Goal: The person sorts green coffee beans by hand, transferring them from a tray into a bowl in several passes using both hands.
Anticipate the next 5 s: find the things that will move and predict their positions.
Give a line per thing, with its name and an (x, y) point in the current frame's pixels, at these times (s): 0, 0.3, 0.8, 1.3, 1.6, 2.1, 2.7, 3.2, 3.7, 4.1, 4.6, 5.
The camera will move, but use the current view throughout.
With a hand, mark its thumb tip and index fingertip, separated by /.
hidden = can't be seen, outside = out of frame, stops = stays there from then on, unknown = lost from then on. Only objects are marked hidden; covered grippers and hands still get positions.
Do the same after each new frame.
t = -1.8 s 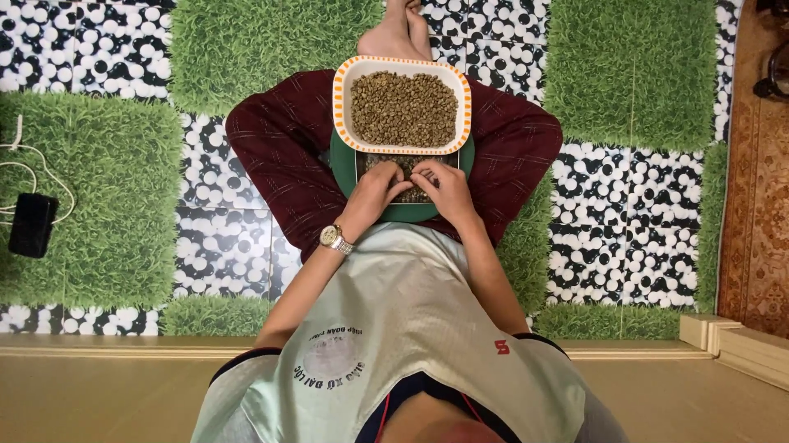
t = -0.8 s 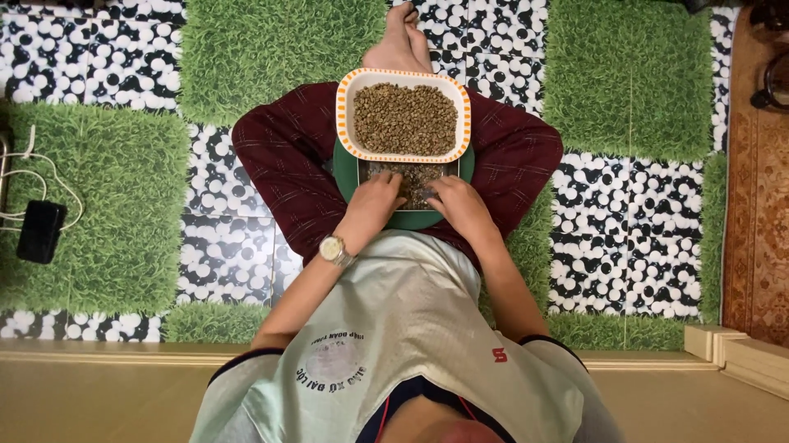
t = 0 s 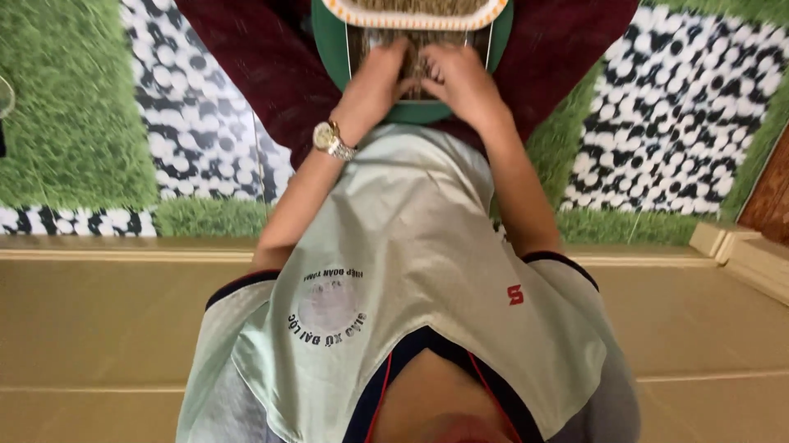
left hand: (414, 88)/(409, 58) (416, 84)/(415, 51) (413, 84)/(415, 52) (412, 82)/(415, 49) (410, 72)/(416, 52) (408, 71)/(417, 53) (407, 77)/(407, 62) (407, 72)/(407, 63) (414, 72)/(410, 64) (417, 56)/(420, 51) outside (392, 82)/(391, 63)
right hand: (425, 86)/(423, 54) (427, 78)/(426, 54) (424, 75)/(424, 58) (424, 76)/(424, 58) (427, 75)/(425, 59) (428, 72)/(426, 61) (426, 73)/(425, 63) (425, 70)/(426, 63) (425, 65)/(425, 63) (431, 52)/(428, 50) outside (443, 80)/(442, 60)

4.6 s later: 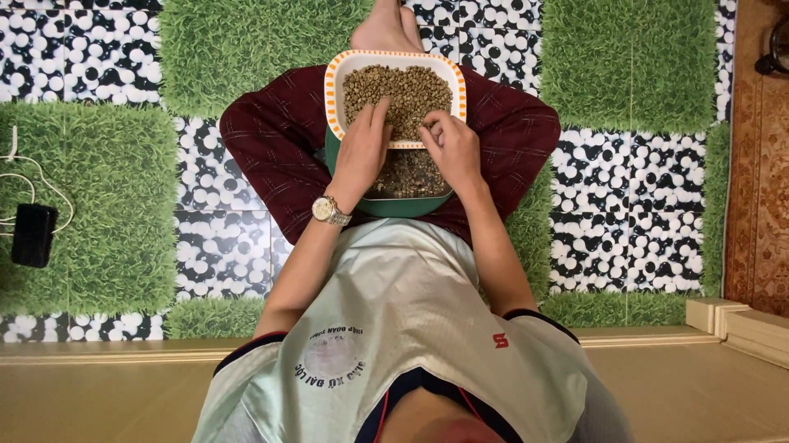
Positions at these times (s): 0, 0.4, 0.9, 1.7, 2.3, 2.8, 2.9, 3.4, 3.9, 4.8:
left hand: (387, 121)/(390, 98) (384, 189)/(382, 176) (390, 179)/(393, 168) (400, 187)/(401, 176) (416, 178)/(417, 171) (415, 186)/(414, 180) (411, 186)/(411, 180) (401, 186)/(401, 180) stops
right hand: (424, 130)/(427, 123) (422, 185)/(420, 171) (410, 186)/(413, 178) (411, 184)/(411, 170) (411, 183)/(406, 168) (413, 186)/(421, 177) (410, 188)/(421, 181) (402, 185)/(405, 177) (409, 180)/(411, 179) (410, 177)/(412, 177)

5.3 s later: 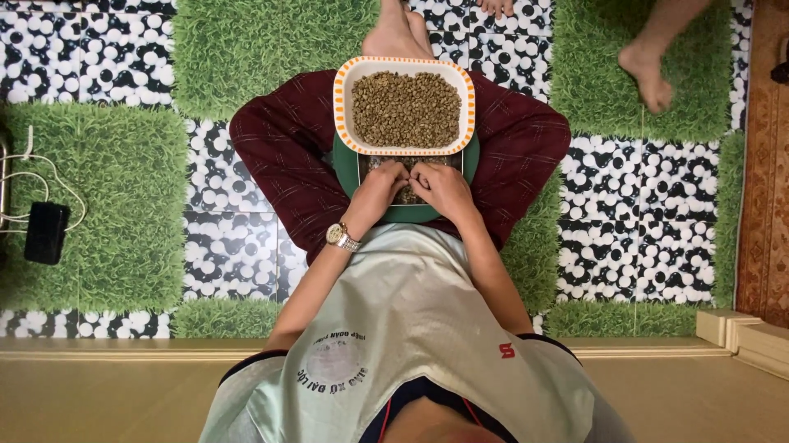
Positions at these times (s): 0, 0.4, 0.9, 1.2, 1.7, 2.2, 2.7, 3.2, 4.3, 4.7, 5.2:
left hand: (407, 184)/(404, 181) (406, 182)/(403, 179) (402, 183)/(403, 178) (404, 182)/(403, 177) (402, 185)/(399, 182) (404, 181)/(403, 177) (406, 183)/(400, 182) (409, 158)/(402, 164) (398, 188)/(401, 175) stops
right hand: (415, 178)/(418, 180) (415, 179)/(417, 182) (415, 177)/(419, 182) (414, 176)/(421, 184) (412, 179)/(413, 178) (411, 179)/(411, 177) (416, 176)/(416, 177) (430, 152)/(429, 153) (412, 183)/(415, 181) (419, 185)/(415, 171) (419, 186)/(416, 176)

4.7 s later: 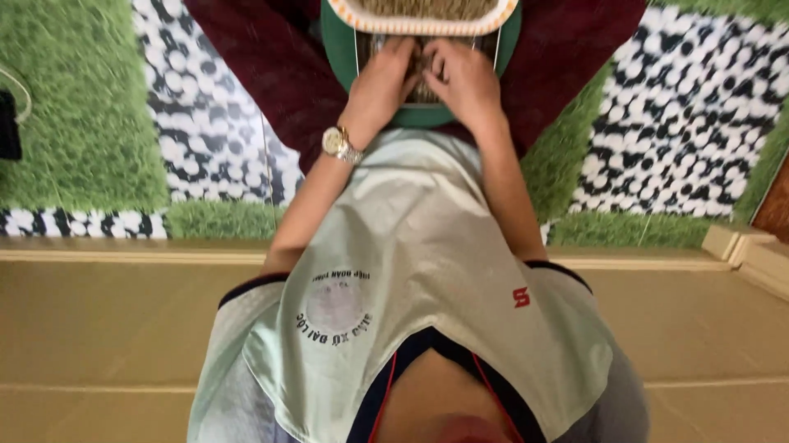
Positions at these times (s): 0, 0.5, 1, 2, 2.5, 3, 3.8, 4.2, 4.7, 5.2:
left hand: (415, 78)/(414, 57) (410, 79)/(410, 63) (410, 75)/(410, 64) (408, 51)/(413, 37) (415, 84)/(413, 69) (403, 78)/(403, 66) (409, 81)/(405, 73) (393, 68)/(400, 49) (403, 70)/(402, 64) (407, 73)/(406, 71)
right hand: (430, 75)/(427, 55) (431, 77)/(428, 62) (434, 73)/(426, 57) (434, 82)/(433, 62) (435, 70)/(435, 62) (433, 66)/(435, 65) (429, 70)/(434, 69) stops

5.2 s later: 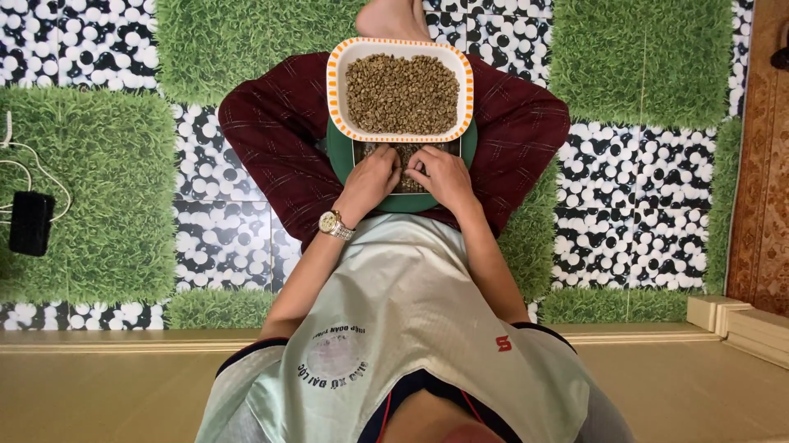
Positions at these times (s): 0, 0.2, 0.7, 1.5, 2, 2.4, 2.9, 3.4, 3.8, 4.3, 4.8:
left hand: (395, 169)/(394, 167) (390, 170)/(392, 169) (395, 171)/(398, 165) (399, 170)/(404, 167) (372, 116)/(367, 111) (396, 178)/(392, 167) (400, 179)/(398, 151) (389, 162)/(395, 138) (391, 178)/(402, 158) (398, 188)/(406, 156) (402, 186)/(409, 164)
right hand: (412, 171)/(414, 167) (412, 171)/(414, 168) (412, 170)/(413, 168) (426, 122)/(427, 121) (419, 169)/(418, 168) (417, 175)/(432, 145) (414, 174)/(413, 154) (409, 168)/(421, 135) (417, 170)/(412, 156) (420, 180)/(411, 157) (419, 182)/(411, 167)

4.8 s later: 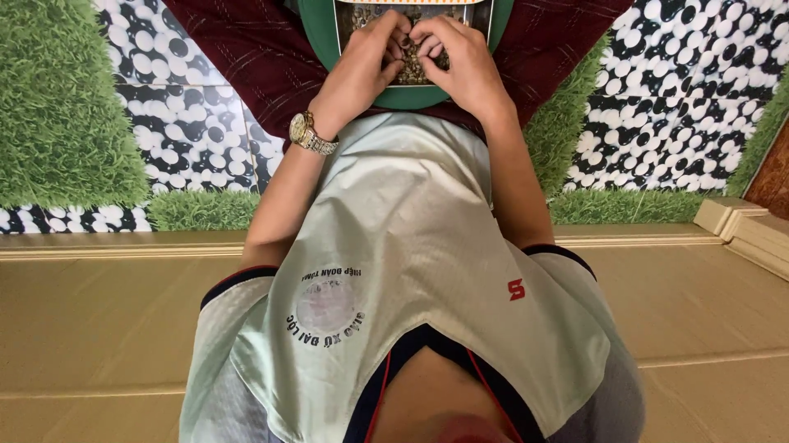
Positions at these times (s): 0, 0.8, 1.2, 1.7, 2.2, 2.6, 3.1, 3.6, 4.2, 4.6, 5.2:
green coffee beans: (411, 55) (401, 51) (403, 60) (397, 73) (399, 69) (414, 68) (392, 79) (398, 66) (397, 59) (394, 72) (406, 68)
left hand: (398, 66)/(409, 31) (390, 47)/(395, 32) (389, 53)/(400, 40) (386, 57)/(393, 51) (381, 51)/(387, 49) (386, 58)/(390, 56) outside (391, 58)/(397, 75) (391, 66)/(394, 75) (385, 64)/(388, 55) (398, 51)/(405, 45)
right hand: (422, 61)/(412, 36) (417, 55)/(416, 44) (406, 69)/(411, 56) (403, 79)/(410, 72) (401, 75)/(410, 69) outside (404, 82)/(409, 73) (403, 86)/(418, 77) (408, 79)/(411, 71) (397, 62)/(400, 56) (418, 51)/(416, 48)

